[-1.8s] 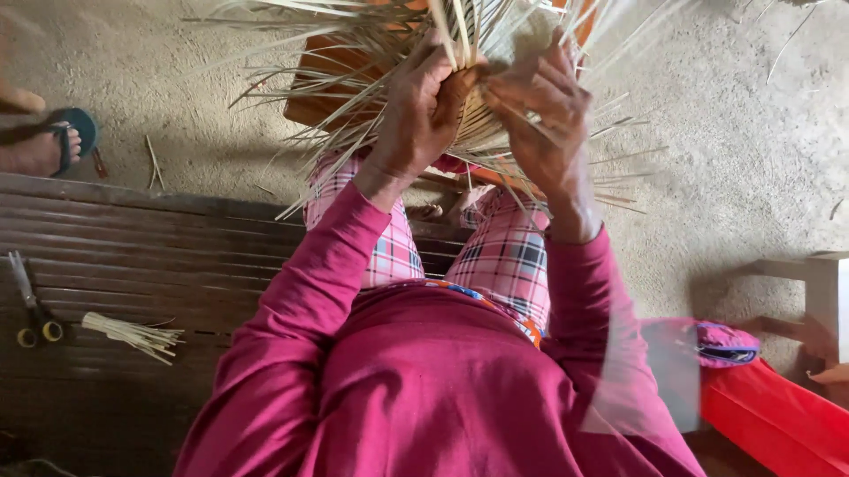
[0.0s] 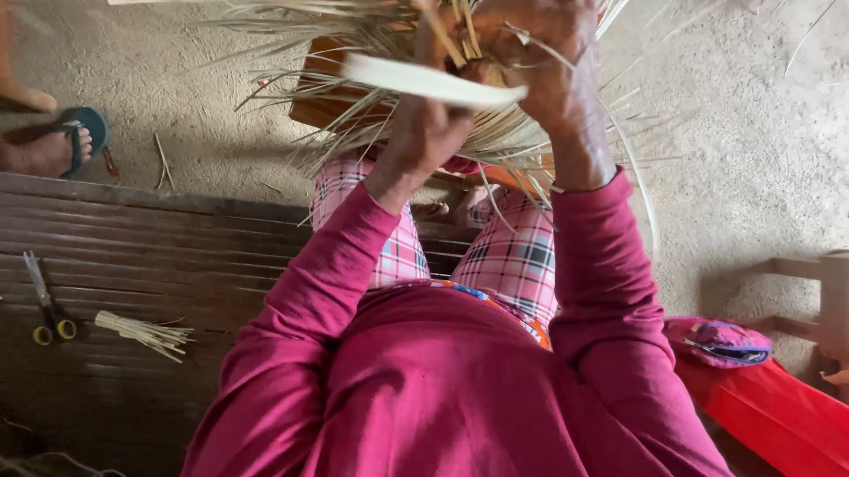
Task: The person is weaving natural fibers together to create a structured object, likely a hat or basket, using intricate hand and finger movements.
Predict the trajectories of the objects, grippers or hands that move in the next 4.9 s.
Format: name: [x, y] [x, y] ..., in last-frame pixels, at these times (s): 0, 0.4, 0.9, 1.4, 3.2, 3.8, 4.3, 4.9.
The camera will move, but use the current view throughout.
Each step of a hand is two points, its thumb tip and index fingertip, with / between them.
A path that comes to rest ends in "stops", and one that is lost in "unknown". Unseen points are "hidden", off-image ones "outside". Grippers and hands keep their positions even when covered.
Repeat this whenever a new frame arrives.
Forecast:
partly woven straw basket: [488, 74] [493, 77] [501, 75] [504, 70] [506, 73] [514, 79] [514, 83] [504, 72]
left hand: [484, 63]/[476, 16] [498, 60]/[485, 31] [487, 57]/[491, 48] [475, 57]/[481, 8] [492, 39]/outside [466, 118]/[466, 25] [476, 94]/[469, 73] [469, 95]/[479, 90]
right hand: [479, 26]/[479, 21] [485, 56]/[500, 45] [520, 48]/[527, 54] outside [576, 42]/[561, 4] [524, 148]/[592, 37] [502, 92]/[515, 31] [487, 113]/[492, 132]

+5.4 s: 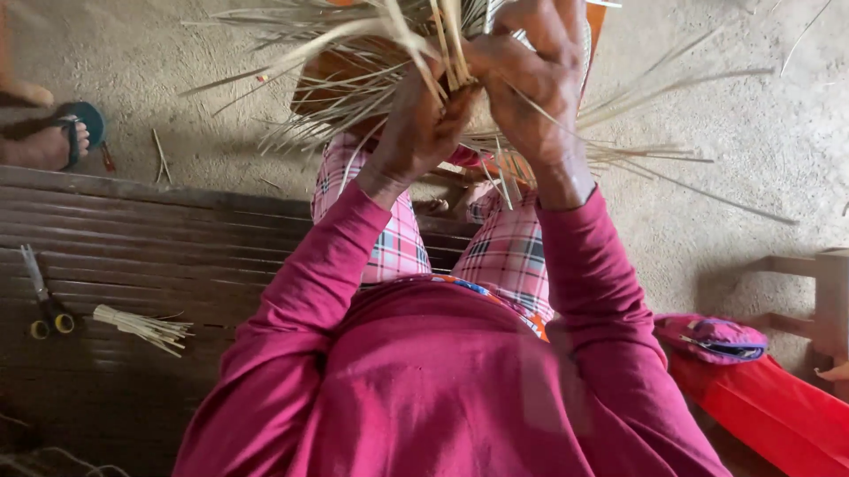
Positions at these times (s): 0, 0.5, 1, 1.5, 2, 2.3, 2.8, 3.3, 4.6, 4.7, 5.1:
left hand: [474, 103]/[481, 62] [480, 86]/[468, 74] [469, 63]/[467, 49] [462, 84]/[479, 81] [473, 81]/[465, 37] [473, 77]/[468, 39] [480, 82]/[488, 55] [478, 74]/[471, 14] [483, 65]/[488, 49] [476, 61]/[486, 48] [486, 69]/[474, 10]
right hand: [465, 50]/[461, 55] [488, 74]/[504, 47] [492, 56]/[506, 62] [486, 96]/[484, 111] [468, 42]/[476, 41] [511, 67]/[535, 6] [495, 85]/[490, 91] [476, 29]/[488, 29] [499, 60]/[496, 75] [500, 73]/[496, 82] [488, 22]/[490, 22]

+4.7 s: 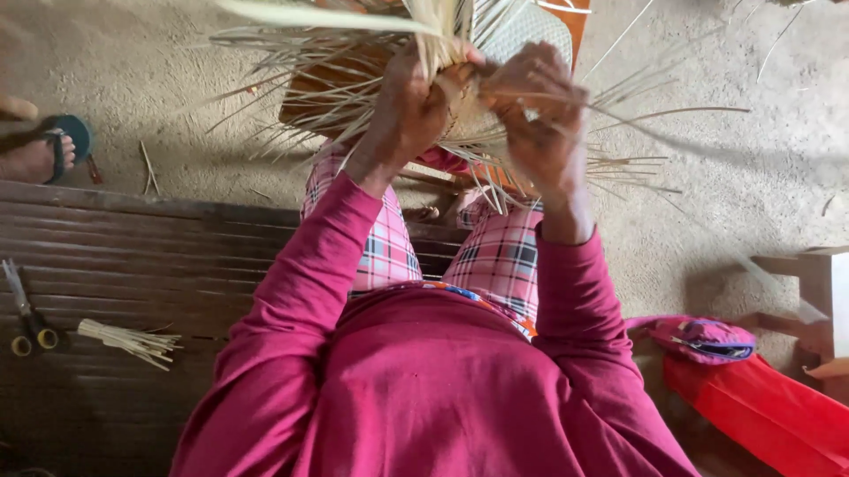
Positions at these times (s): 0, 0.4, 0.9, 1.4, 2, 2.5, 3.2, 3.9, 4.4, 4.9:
left hand: [471, 69]/[480, 56] [481, 77]/[468, 20] [473, 68]/[468, 39] [469, 63]/[466, 19] [487, 53]/[472, 42] [478, 50]/[486, 26] [476, 43]/[475, 1] [480, 37]/[490, 20] [475, 27]/outside [467, 21]/outside
right hand: [494, 80]/[491, 89] [482, 31]/[485, 31] [489, 48]/[493, 57] [470, 9]/[477, 12] [479, 41]/[493, 44] [511, 51]/[506, 49] [531, 28]/[527, 25] [508, 35]/[516, 32] unknown

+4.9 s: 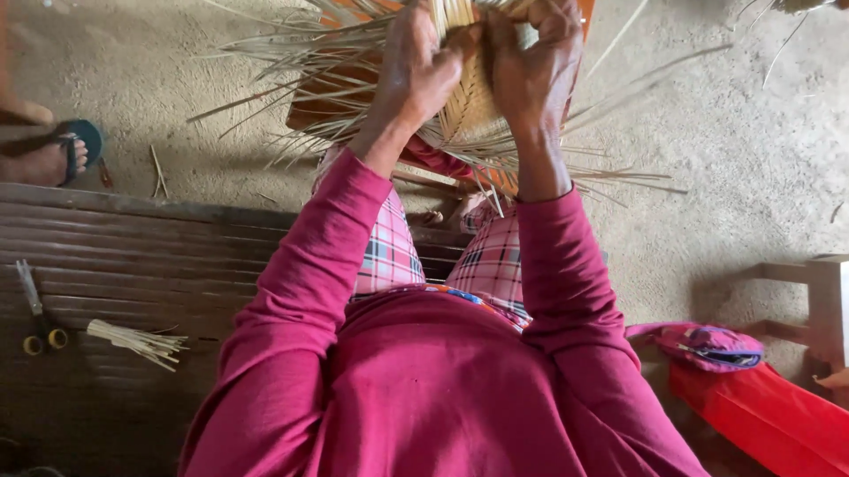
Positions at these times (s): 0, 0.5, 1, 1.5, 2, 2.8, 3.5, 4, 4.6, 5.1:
left hand: [465, 27]/outside [477, 37]/[486, 31] [480, 22]/outside [475, 28]/outside [481, 25]/[485, 6] [482, 22]/outside [495, 21]/[496, 7] [485, 17]/outside [473, 15]/outside [465, 29]/[466, 4]
right hand: [491, 13]/[503, 41] [527, 5]/[546, 7] unknown

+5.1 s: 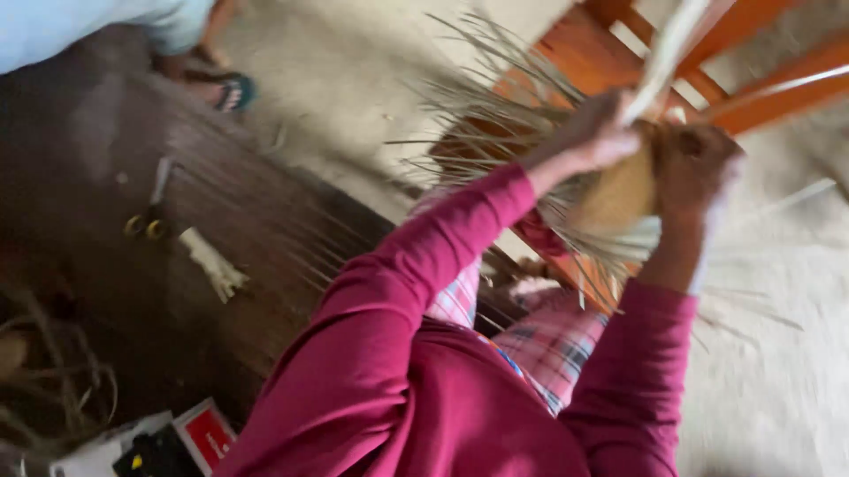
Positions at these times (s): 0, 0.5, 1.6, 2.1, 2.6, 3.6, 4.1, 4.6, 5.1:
partly woven straw basket: [621, 192] [606, 198] [635, 208] [632, 213] [631, 206] [647, 204] [619, 196] [674, 250] [625, 213]
left hand: [629, 146]/[638, 128] [628, 151]/[629, 138] [666, 157]/[657, 158] [660, 163]/[696, 139] [647, 160]/[622, 102] [587, 233]/[612, 216] [455, 174]/[467, 163] [621, 277]/[637, 268] [580, 249]/[603, 243]
right hand: [663, 140]/[669, 145] [658, 132]/[670, 163] [666, 161]/[676, 156] [690, 145]/[683, 130] [715, 222]/[702, 193] [675, 241]/[723, 203] [606, 232]/[621, 236] [621, 250]/[615, 249] [614, 252]/[627, 258]

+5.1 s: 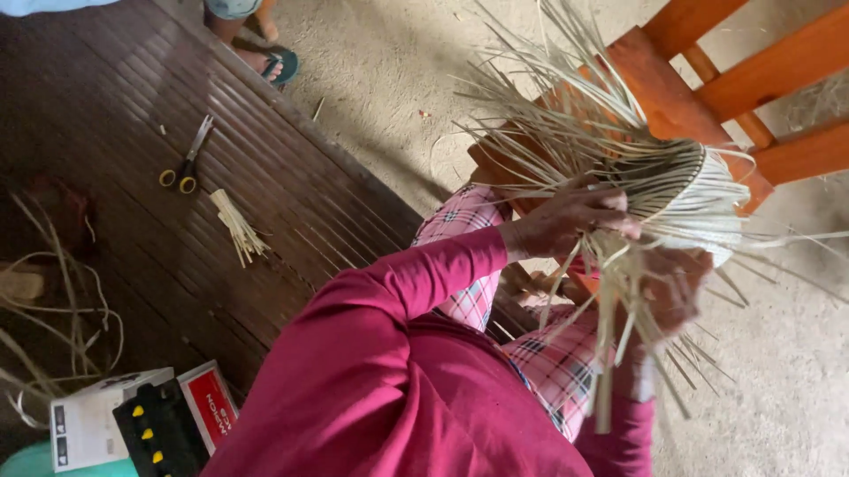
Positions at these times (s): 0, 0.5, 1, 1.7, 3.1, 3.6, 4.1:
partly woven straw basket: [666, 205] [704, 204] [707, 201] [697, 208] [689, 208] [693, 208] [689, 184]
left hand: [612, 235]/[636, 233] [635, 229]/[664, 215] [608, 218]/[643, 209] [612, 256]/[634, 236] [639, 238]/[670, 210] [639, 224]/[639, 220] [620, 198]/[658, 183]
right hand: [645, 245]/[659, 250] [641, 235]/[662, 235] [655, 230]/[658, 233] [679, 204]/[674, 227] [718, 236]/[722, 240] [710, 244]/[724, 250] [698, 196]/[700, 204]

